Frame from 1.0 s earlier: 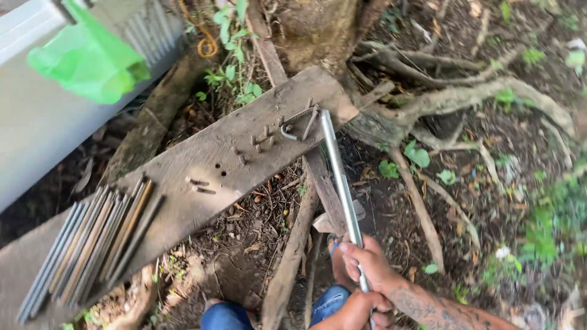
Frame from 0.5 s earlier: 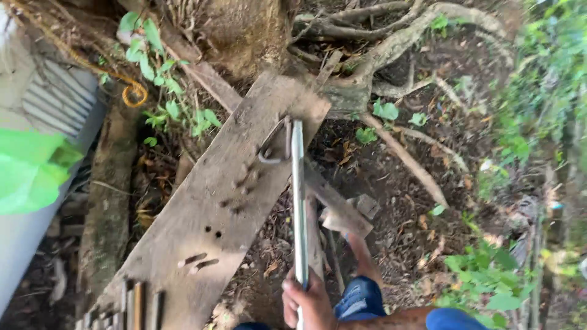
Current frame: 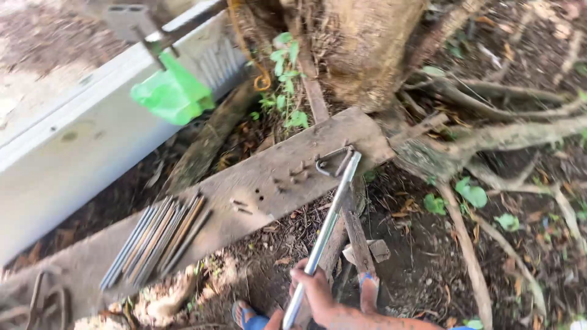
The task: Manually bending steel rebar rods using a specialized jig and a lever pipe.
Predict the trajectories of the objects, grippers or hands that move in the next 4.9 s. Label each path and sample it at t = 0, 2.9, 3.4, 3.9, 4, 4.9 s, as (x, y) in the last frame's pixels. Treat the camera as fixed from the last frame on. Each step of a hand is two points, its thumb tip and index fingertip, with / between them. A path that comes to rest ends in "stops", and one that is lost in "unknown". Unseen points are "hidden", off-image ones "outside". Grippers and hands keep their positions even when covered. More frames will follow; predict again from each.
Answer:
silver metal lever pipe: (321, 240) (298, 249) (308, 215) (318, 185) (316, 203) (306, 247)
left hand: outside/(286, 324) (300, 267)/(299, 257) (309, 267)/(308, 254) (317, 280)/(310, 272) (320, 294)/(310, 287) (315, 326)/(297, 305)

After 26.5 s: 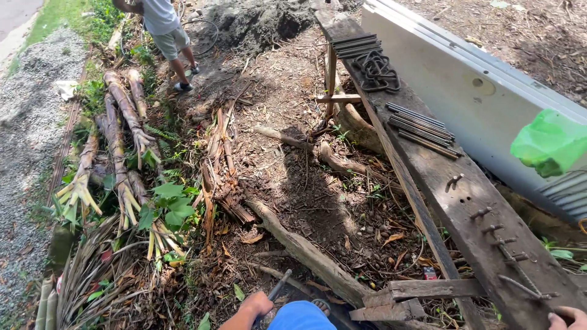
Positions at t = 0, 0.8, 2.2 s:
silver metal lever pipe: (276, 289) (301, 278) (402, 255)
left hand: (267, 304)/(265, 304) (298, 291)/(289, 294) (341, 302)/(344, 284)
right hand: (550, 311)/(558, 310) (545, 325)/(551, 322) (407, 312)/(408, 303)

